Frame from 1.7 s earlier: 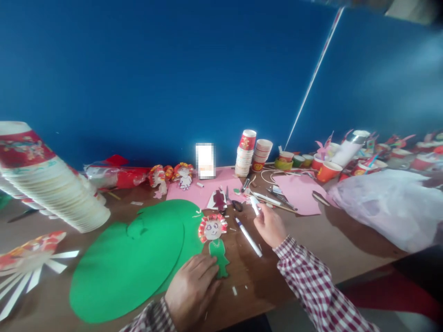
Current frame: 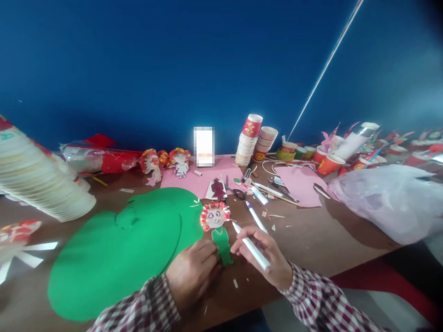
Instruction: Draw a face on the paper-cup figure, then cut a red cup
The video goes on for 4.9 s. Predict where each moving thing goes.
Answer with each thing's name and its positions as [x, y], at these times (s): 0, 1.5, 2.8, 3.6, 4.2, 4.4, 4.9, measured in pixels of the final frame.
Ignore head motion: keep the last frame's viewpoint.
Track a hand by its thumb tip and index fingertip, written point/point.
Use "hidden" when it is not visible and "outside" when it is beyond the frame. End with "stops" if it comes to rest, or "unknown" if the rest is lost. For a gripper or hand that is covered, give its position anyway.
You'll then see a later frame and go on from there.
white marker pen: [252, 248] [248, 246] [248, 244] [255, 225] [247, 225] stops
left hand: [219, 264]/[222, 262] [208, 270]/[221, 264] [205, 271]/[217, 268] [207, 270]/[223, 263] [210, 269]/[226, 256] [214, 268]/[225, 259] [212, 265]/[223, 257]
right hand: [243, 245]/[239, 238] [234, 249]/[232, 248] [234, 247]/[233, 248] [243, 226]/[243, 227] [236, 227]/[234, 226] [237, 227]/[235, 227] [236, 226]/[236, 229]

